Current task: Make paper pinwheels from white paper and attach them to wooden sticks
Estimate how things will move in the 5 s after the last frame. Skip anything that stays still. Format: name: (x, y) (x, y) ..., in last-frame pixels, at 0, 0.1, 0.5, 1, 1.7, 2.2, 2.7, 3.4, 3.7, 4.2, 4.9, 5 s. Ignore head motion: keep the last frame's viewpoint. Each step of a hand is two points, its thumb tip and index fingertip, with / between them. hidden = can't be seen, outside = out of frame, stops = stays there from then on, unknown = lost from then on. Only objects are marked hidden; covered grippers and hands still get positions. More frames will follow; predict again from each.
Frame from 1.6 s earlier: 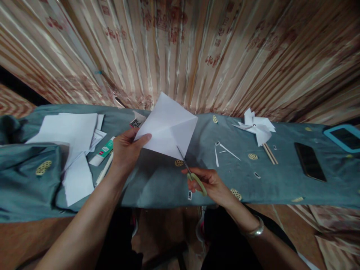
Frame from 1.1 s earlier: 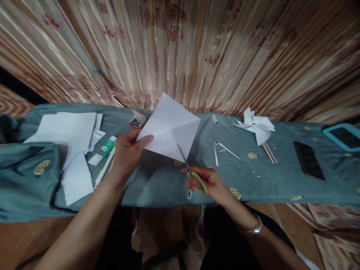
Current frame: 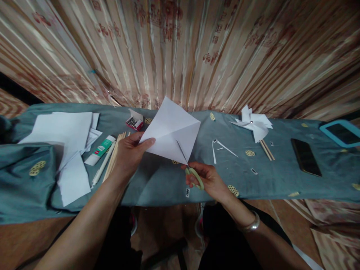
creased white paper square: (172, 131) (171, 131) (172, 131) (174, 135) (176, 136) (174, 136) (173, 135) (177, 158) (175, 159) (165, 138) (135, 123) (142, 125)
green-handled scissors: (190, 170) (189, 170) (190, 170) (191, 169) (191, 169) (191, 169) (191, 170) (211, 150) (206, 151) (187, 149) (172, 181) (172, 180)
left hand: (158, 140)/(153, 137) (157, 139)/(153, 137) (159, 141)/(155, 137) (160, 142)/(156, 139) (162, 143)/(158, 139) (160, 143)/(157, 139) (158, 141)/(155, 137) (161, 159)/(159, 154) (154, 147)/(154, 146) (171, 151)/(167, 140) (149, 134)/(138, 126) (154, 137)/(143, 128)
right hand: (186, 177)/(182, 170) (186, 175)/(182, 170) (186, 176)/(183, 170) (187, 175)/(185, 174) (186, 174)/(184, 172) (186, 175)/(185, 174) (184, 176)/(182, 176) (199, 161)/(203, 145) (196, 163)/(198, 151) (176, 155)/(182, 146) (162, 190)/(163, 185) (162, 190)/(164, 183)

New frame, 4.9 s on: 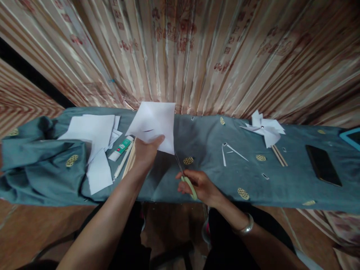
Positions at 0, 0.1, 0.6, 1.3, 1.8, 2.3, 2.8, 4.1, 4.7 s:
creased white paper square: (154, 124) (159, 126) (166, 129) (168, 129) (168, 129) (171, 131) (170, 131) (175, 135) (178, 135)
green-handled scissors: (185, 178) (185, 177) (187, 174) (187, 174) (186, 174) (187, 173) (186, 173) (189, 171) (189, 171)
left hand: (166, 135)/(156, 128) (170, 137)/(160, 129) (174, 140)/(165, 131) (173, 141)/(166, 133) (171, 140)/(165, 134) (175, 142)/(168, 134) (173, 142)/(166, 133) (178, 147)/(170, 138) (179, 147)/(173, 141)
right hand: (177, 185)/(176, 182) (176, 185)/(177, 180) (178, 180)/(179, 178) stops

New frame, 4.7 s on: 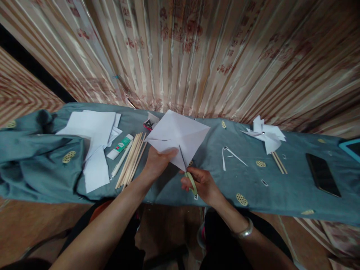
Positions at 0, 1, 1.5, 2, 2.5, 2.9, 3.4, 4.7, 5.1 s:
creased white paper square: (178, 137) (179, 138) (179, 137) (178, 138) (165, 132) (192, 160) (205, 150) (174, 124) (183, 130)
green-handled scissors: (188, 173) (188, 172) (188, 172) (187, 172) (206, 178) (226, 154) (232, 151) (207, 181) (207, 180)
left hand: (179, 149)/(173, 142) (180, 150)/(172, 139) (180, 151)/(173, 142) (180, 151)/(172, 141) (169, 147)/(159, 133) (186, 167)/(183, 159) (190, 148)/(194, 148) (165, 129)/(164, 119) (175, 133)/(171, 123)
right hand: (177, 182)/(179, 178) (178, 178)/(180, 174) (177, 179)/(180, 173) (177, 178)/(180, 173) (202, 179)/(194, 176) (226, 154)/(213, 153) (218, 152)/(221, 153) (204, 190)/(193, 180) (203, 192)/(196, 183)

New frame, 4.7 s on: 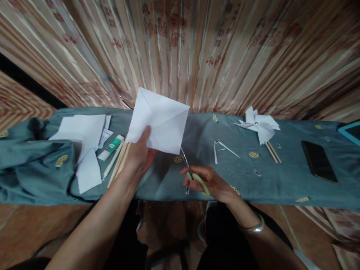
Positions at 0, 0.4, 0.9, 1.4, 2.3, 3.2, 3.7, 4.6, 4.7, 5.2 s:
creased white paper square: (158, 122) (168, 127) (169, 127) (168, 127) (174, 132) (176, 135) (177, 136) (177, 136) (177, 136) (168, 131)
left hand: (150, 128)/(148, 118) (160, 130)/(156, 121) (162, 131)/(159, 124) (160, 130)/(156, 122) (166, 135)/(164, 128) (169, 137)/(166, 130) (170, 138)/(167, 132) (169, 138)/(167, 132) (169, 138)/(167, 132) (161, 134)/(158, 125)
right hand: (188, 185)/(181, 176) (188, 187)/(184, 179) (188, 186)/(184, 178) (187, 185)/(185, 176) (188, 181)/(185, 175) (185, 181)/(188, 175) (185, 181)/(187, 175) (184, 180)/(187, 173) (184, 180)/(187, 173) (188, 185)/(188, 178)

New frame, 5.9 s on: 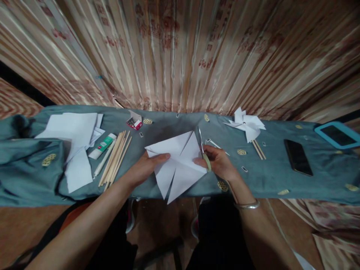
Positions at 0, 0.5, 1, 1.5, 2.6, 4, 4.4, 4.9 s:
creased white paper square: (177, 161) (177, 134) (150, 124) (156, 127) (156, 129) (162, 133) (162, 134) (163, 136)
green-handled scissors: (204, 154) (202, 143) (187, 163) (183, 171) (181, 170) stops
left hand: (173, 154)/(169, 151) (171, 144)/(175, 138) (161, 138)/(147, 121) (164, 143)/(149, 125) (161, 142)/(155, 132) (165, 147)/(159, 140) (165, 148)/(160, 142) (166, 150)/(162, 143)
right hand: (194, 163)/(196, 152) (190, 143)/(192, 140) (179, 166)/(176, 163) (174, 180)/(174, 176) (173, 183)/(175, 177) (170, 180)/(171, 174) stops

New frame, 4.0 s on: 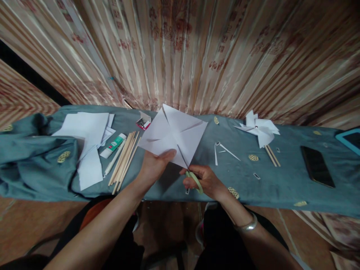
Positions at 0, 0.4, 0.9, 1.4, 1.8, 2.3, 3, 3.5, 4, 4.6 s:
creased white paper square: (173, 135) (173, 136) (174, 138) (176, 138) (175, 139) (173, 139) (180, 149) (185, 158) stops
green-handled scissors: (190, 173) (189, 173) (190, 172) (191, 172) (191, 172) (190, 171) (232, 162) (232, 163) (233, 164) (232, 167)
left hand: (176, 150)/(169, 141) (176, 151)/(170, 143) (177, 152)/(173, 145) (179, 154)/(174, 145) (178, 153)/(174, 146) (178, 152)/(173, 145) (183, 161)/(178, 151) (163, 165)/(163, 152) (176, 165)/(182, 160) (177, 166)/(182, 161)
right hand: (180, 184)/(180, 177) (179, 183)/(180, 176) (180, 182)/(180, 175) (180, 181)/(181, 175) (179, 182)/(181, 175) (179, 180)/(181, 176) (233, 170)/(239, 162) (235, 170)/(239, 166) (233, 172)/(238, 167) (228, 161)/(227, 156)

